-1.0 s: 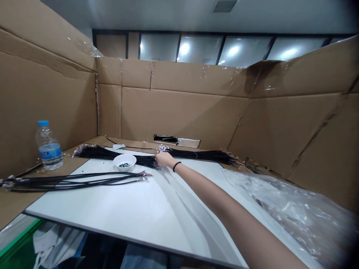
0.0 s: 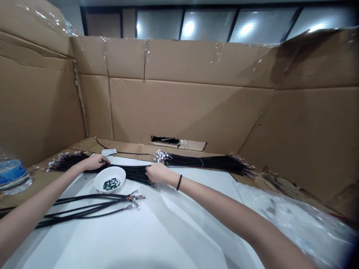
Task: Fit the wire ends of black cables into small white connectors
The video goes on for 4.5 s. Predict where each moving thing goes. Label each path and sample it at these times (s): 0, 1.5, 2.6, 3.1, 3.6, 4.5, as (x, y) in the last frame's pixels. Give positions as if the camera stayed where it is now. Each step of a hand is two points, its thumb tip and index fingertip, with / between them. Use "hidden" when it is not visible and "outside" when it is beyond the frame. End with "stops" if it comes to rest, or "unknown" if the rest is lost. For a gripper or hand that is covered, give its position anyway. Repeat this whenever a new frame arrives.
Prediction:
black cable with wire ends: hidden (105, 163) (134, 166) (156, 172) (174, 167) (195, 169)
left hand: (110, 165)/(109, 165) (102, 164)/(98, 168) (105, 162)/(108, 162) (101, 159)/(104, 160) (96, 159)/(104, 155) unknown
right hand: (147, 177)/(150, 175) (151, 174)/(152, 177) (172, 172)/(174, 176) (189, 174)/(193, 180) (206, 166)/(204, 170) (168, 167)/(166, 169)

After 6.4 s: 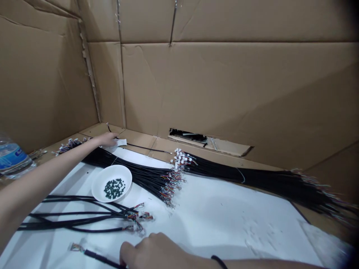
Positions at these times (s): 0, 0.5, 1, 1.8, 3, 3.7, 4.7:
black cable with white paper tag: (135, 146) (133, 147) (133, 139) (130, 118) (164, 147) (152, 140) (147, 136)
left hand: (121, 142)/(121, 138) (121, 143)/(121, 141) (123, 136)/(118, 139) (114, 114)/(108, 120) (162, 145)/(150, 161) (160, 150)/(148, 164) (157, 149)/(146, 164)

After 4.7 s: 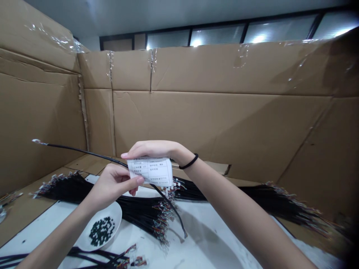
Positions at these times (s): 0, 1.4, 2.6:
black cable with white paper tag: (135, 169) (144, 178) (133, 169)
left hand: (144, 179)/(135, 195) (142, 183)/(135, 191) (141, 198)/(134, 195)
right hand: (118, 159)/(132, 178) (125, 169)/(131, 171) (124, 166)/(130, 165)

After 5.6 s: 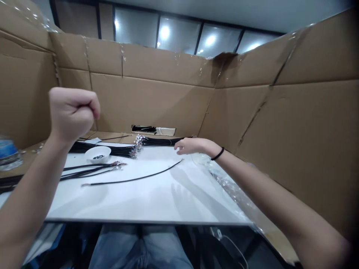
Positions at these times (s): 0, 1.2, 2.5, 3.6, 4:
black cable with wire ends: (136, 179) (159, 170) (166, 164) (164, 164) (163, 164)
left hand: (85, 113)/(94, 120) (105, 143)/(102, 143) (125, 152)/(100, 135) (124, 149)/(101, 135) unknown
right hand: (180, 153)/(175, 153) (145, 172)/(146, 169) (157, 158)/(153, 160) stops

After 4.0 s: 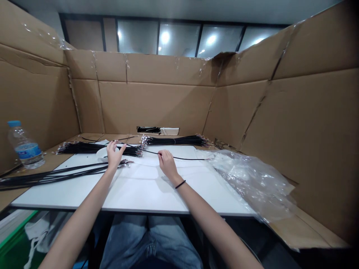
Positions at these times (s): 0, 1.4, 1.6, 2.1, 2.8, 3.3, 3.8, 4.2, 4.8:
black cable with wire ends: (166, 156) (166, 159) (166, 160) (166, 159) (162, 159) (148, 154) (127, 152) (123, 146) (124, 146)
right hand: (160, 155)/(157, 156) (158, 158)/(156, 158) (158, 158)/(156, 159) (159, 158)/(157, 159) (158, 158)/(156, 158) (157, 157)/(158, 156) (164, 153)/(166, 154) (168, 149)/(168, 154) (166, 150)/(166, 156)

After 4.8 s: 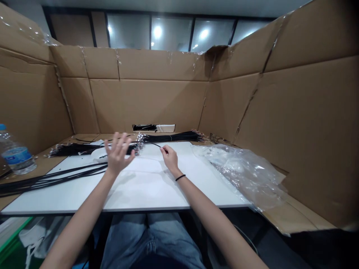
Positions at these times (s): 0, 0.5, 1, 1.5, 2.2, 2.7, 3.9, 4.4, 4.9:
black cable with wire ends: (119, 145) (116, 147) (111, 153) (104, 167) (108, 168) (109, 168) (107, 182) stops
small white connector: hidden hidden hidden hidden (174, 157) (166, 163) (159, 186) (155, 190) (156, 191)
left hand: (131, 151)/(129, 140) (137, 153)/(138, 142) (144, 156)/(141, 152) (148, 164)/(147, 160) (146, 167)/(150, 166) (153, 168)/(155, 173) (153, 192)/(153, 194) (152, 191)/(152, 194) (151, 190)/(151, 192)
right hand: (162, 148)/(162, 153) (160, 148)/(159, 154) (150, 154)/(150, 157) (147, 160)/(148, 163) (172, 157)/(173, 156) (167, 161)/(167, 162) (159, 184)/(158, 185) (156, 189)/(155, 192) (156, 189)/(157, 192)

